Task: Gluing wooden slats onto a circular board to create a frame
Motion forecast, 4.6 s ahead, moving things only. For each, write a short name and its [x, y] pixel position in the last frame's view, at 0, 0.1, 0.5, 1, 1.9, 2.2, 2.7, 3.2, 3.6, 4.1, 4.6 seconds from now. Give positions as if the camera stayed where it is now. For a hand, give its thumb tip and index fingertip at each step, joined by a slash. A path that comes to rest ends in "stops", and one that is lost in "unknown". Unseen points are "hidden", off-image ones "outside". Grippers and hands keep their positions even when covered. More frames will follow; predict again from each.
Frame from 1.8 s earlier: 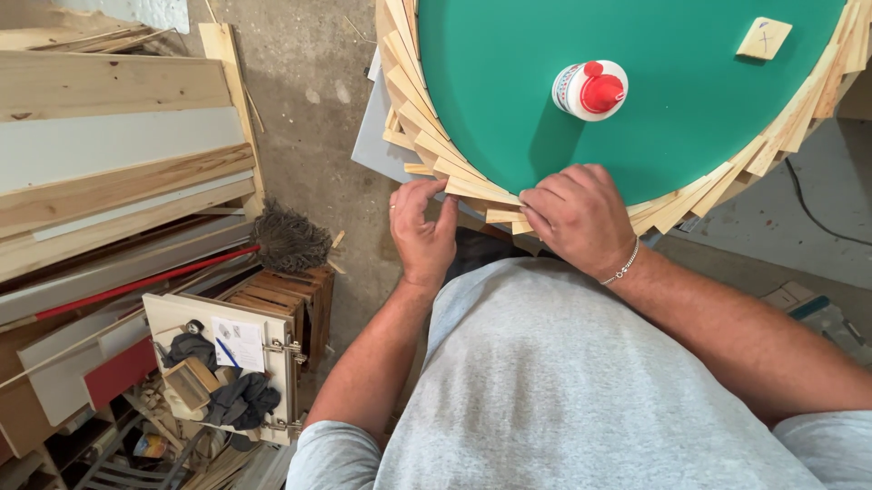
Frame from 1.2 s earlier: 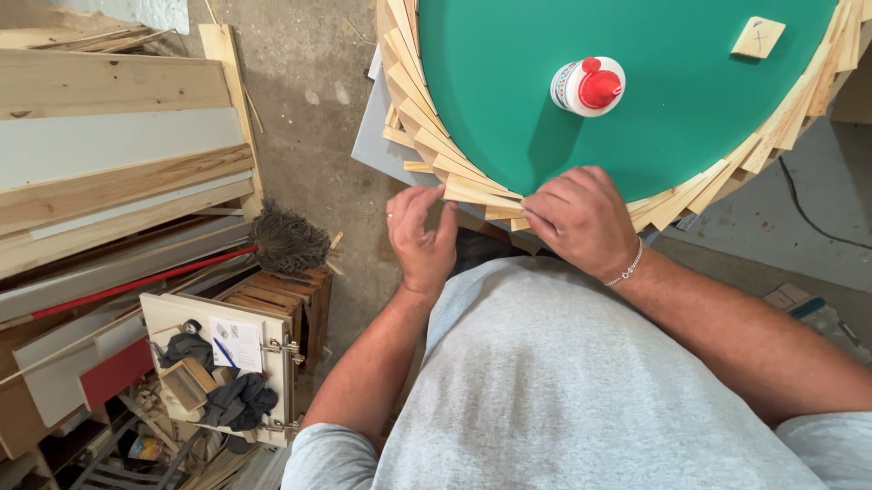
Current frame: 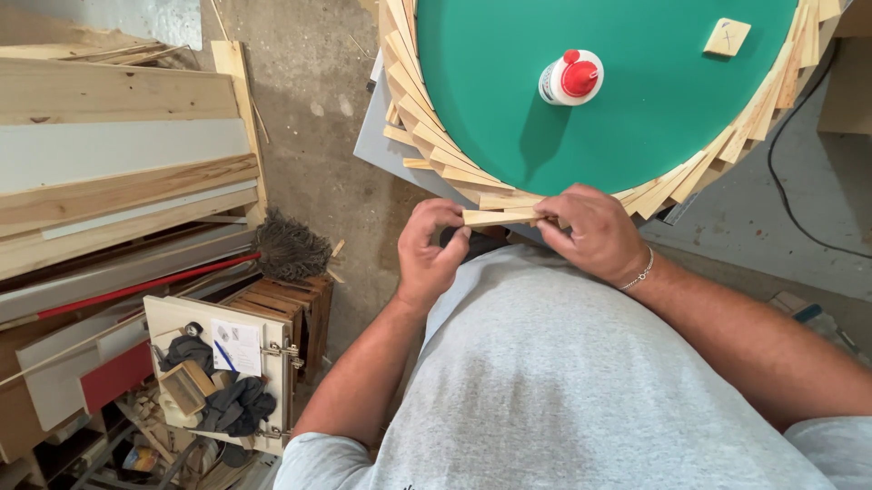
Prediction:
tapered wooden slat: [501, 216] [503, 216] [497, 201] [494, 193] [498, 192] [498, 192] [499, 193] [498, 198] [533, 210] [512, 210] [497, 192]
left hand: [469, 225]/[462, 223] [471, 226]/[466, 224] [463, 211]/[463, 206] [458, 204]/[459, 199] [461, 207]/[460, 191] [461, 207]/[460, 192] [460, 207]/[463, 195] [462, 207]/[456, 210] [520, 243]/[530, 239] [497, 232]/[489, 234] [463, 205]/[462, 200]
right hand: [539, 221]/[539, 211] [542, 218]/[540, 211] [534, 203]/[538, 201] [530, 197]/[532, 199] [539, 199]/[538, 197] [542, 199]/[540, 195] [540, 199]/[537, 196] [540, 203]/[534, 191] [545, 205]/[529, 187] [557, 201]/[542, 185] [549, 207]/[539, 194]

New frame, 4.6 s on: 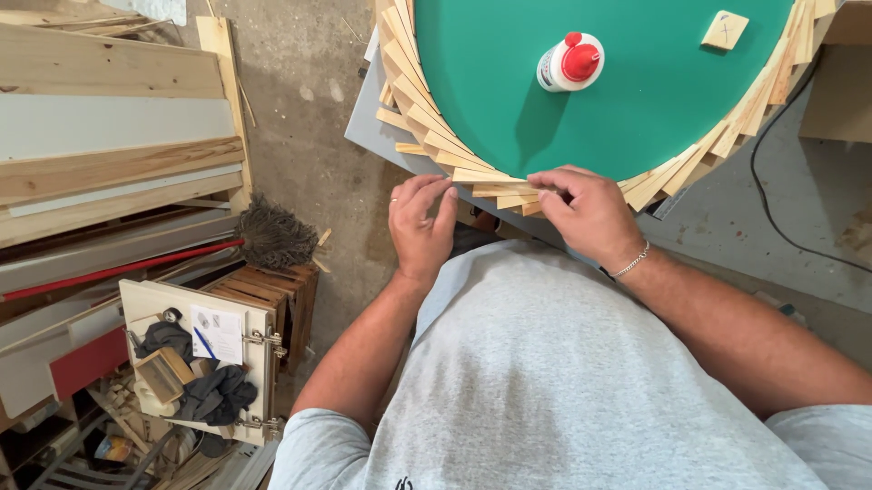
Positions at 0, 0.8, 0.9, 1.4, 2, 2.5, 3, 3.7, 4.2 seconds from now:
left hand: [454, 189]/[454, 184] [455, 180]/[452, 173] [460, 180]/[454, 172] [458, 179]/[458, 173] [458, 173]/[457, 169] [458, 173]/[454, 166] [463, 177]/[431, 151] [448, 160]/[437, 151] [450, 168]/[438, 162]
right hand: [541, 194]/[531, 180] [539, 190]/[532, 179] [543, 186]/[544, 180] [532, 182]/[544, 190] [531, 179]/[540, 185] [531, 179]/[541, 184] [522, 178]/[522, 176] [521, 182]/[524, 183] [534, 172]/[539, 174]

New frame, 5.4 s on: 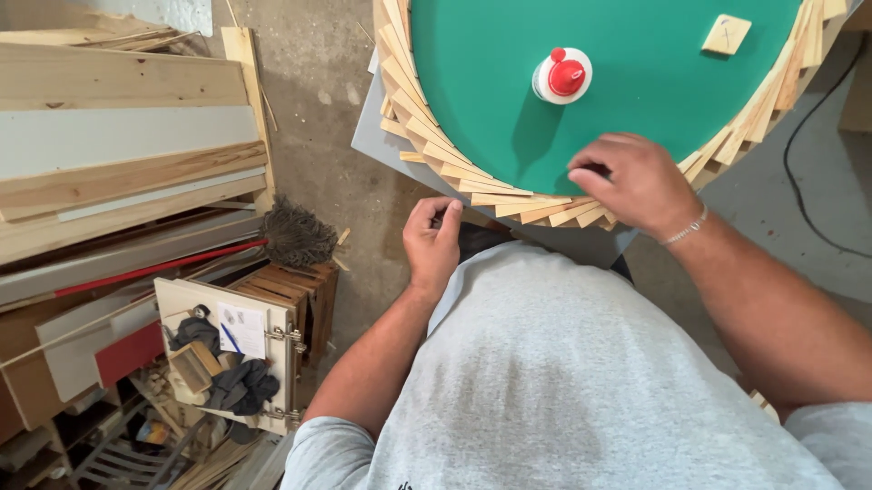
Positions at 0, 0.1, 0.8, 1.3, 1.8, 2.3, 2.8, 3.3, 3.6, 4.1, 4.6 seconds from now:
left hand: [457, 203]/[458, 202] [453, 201]/[439, 191] [473, 168]/[451, 160] [419, 136]/[405, 136] [406, 94]/[377, 63] [407, 95]/[380, 63] [412, 93]/[380, 60] [406, 107]/[390, 89] [412, 110]/[394, 93] [411, 112]/[395, 98] [386, 127]/[356, 106]
right hand: [571, 175]/[571, 170] [585, 175]/[589, 171] [523, 192]/[515, 179] [464, 155]/[444, 135] [450, 136]/[427, 109] [457, 133]/[438, 127] [454, 137]/[443, 132] [453, 146]/[453, 140] [452, 146]/[457, 144] [455, 146]/[458, 146] [471, 157]/[457, 142]

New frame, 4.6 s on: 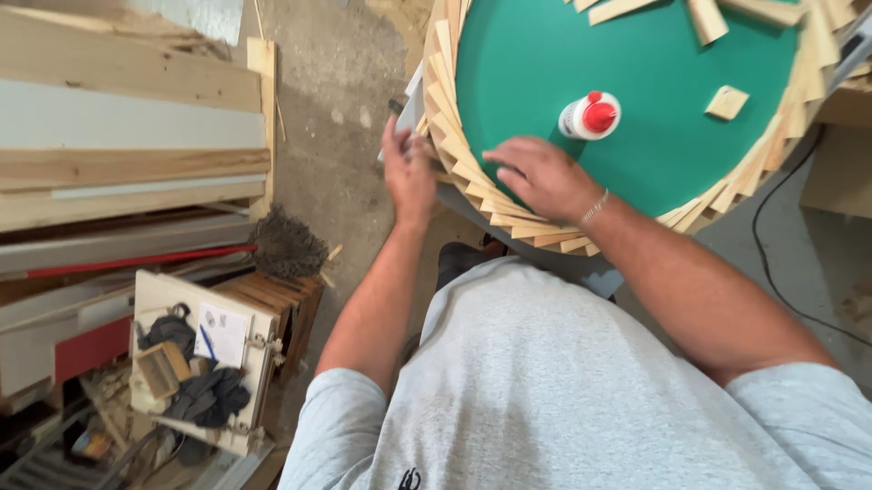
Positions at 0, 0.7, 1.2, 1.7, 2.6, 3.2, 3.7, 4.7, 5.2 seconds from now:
left hand: [418, 140]/[392, 119] [419, 208]/[427, 221] [533, 254]/[494, 236] [552, 239]/[501, 228] [523, 243]/[526, 238] [538, 231]/[530, 234] [506, 208]/[470, 218] [499, 173]/[499, 145] [561, 230]/[557, 224]
right hand: [499, 173]/[487, 158] [742, 273]/[711, 292] [733, 263]/[729, 262] [735, 270]/[730, 267] [802, 186]/[811, 194] [828, 190]/[829, 195] [866, 188]/[855, 195] outside outside

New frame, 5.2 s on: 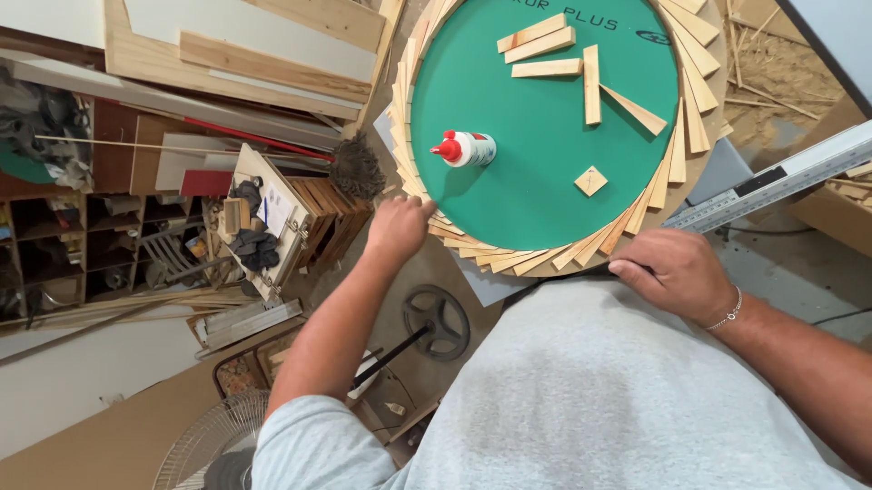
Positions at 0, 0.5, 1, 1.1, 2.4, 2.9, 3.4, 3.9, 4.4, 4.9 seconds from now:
round green board with slat frame: [546, 116] [546, 116] [546, 116] [508, 115] [524, 132] [514, 143] [508, 137] [514, 136] [467, 188] [467, 188]
left hand: [418, 217]/[425, 214] [399, 233]/[408, 236] [374, 167]/[379, 167] [376, 155]/[385, 154] [408, 176]/[416, 177] [432, 247]/[437, 251] [426, 237]/[436, 233] [451, 255]/[459, 261] [455, 257]/[462, 260] [424, 264]/[425, 261]
right hand: [612, 263]/[619, 267] [729, 167]/[727, 180] [609, 264]/[612, 249] [585, 269]/[597, 248] [683, 225]/[659, 231] [715, 205]/[675, 218] [702, 189]/[673, 196] [698, 152]/[674, 171] unknown

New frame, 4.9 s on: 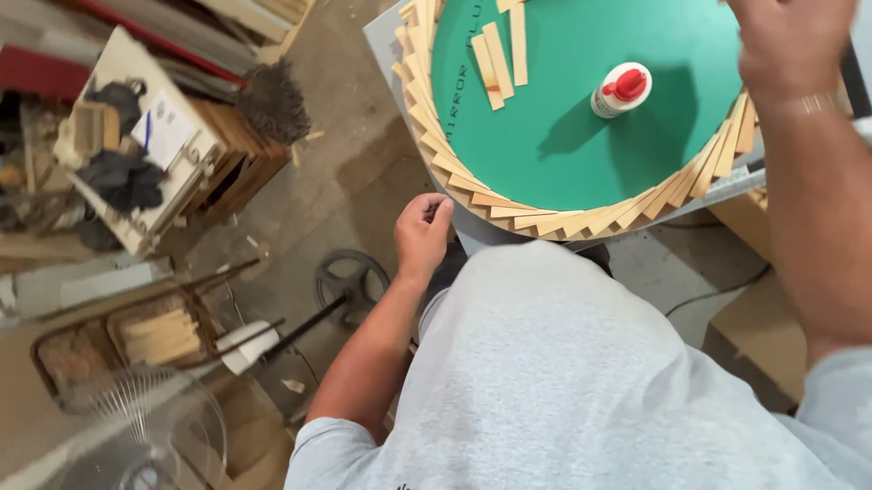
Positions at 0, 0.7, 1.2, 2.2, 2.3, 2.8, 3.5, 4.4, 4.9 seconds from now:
small square wooden block marked X: hidden [465, 226] [465, 209] hidden hidden hidden hidden [468, 201] [468, 201]
left hand: [448, 204]/[449, 200] [457, 211]/[456, 176] [467, 222]/[476, 193] [486, 217]/[491, 192] [486, 216]/[489, 191] [509, 214]/[502, 187] [508, 218]/[507, 186] unknown
right hand: [743, 6]/[755, 20] [484, 246]/[489, 247] [482, 222]/[476, 230] [536, 214]/[538, 211] [538, 217]/[539, 209] [541, 216]/[561, 203] [559, 218]/[563, 201] [490, 207]/[505, 197] [491, 201]/[502, 195]

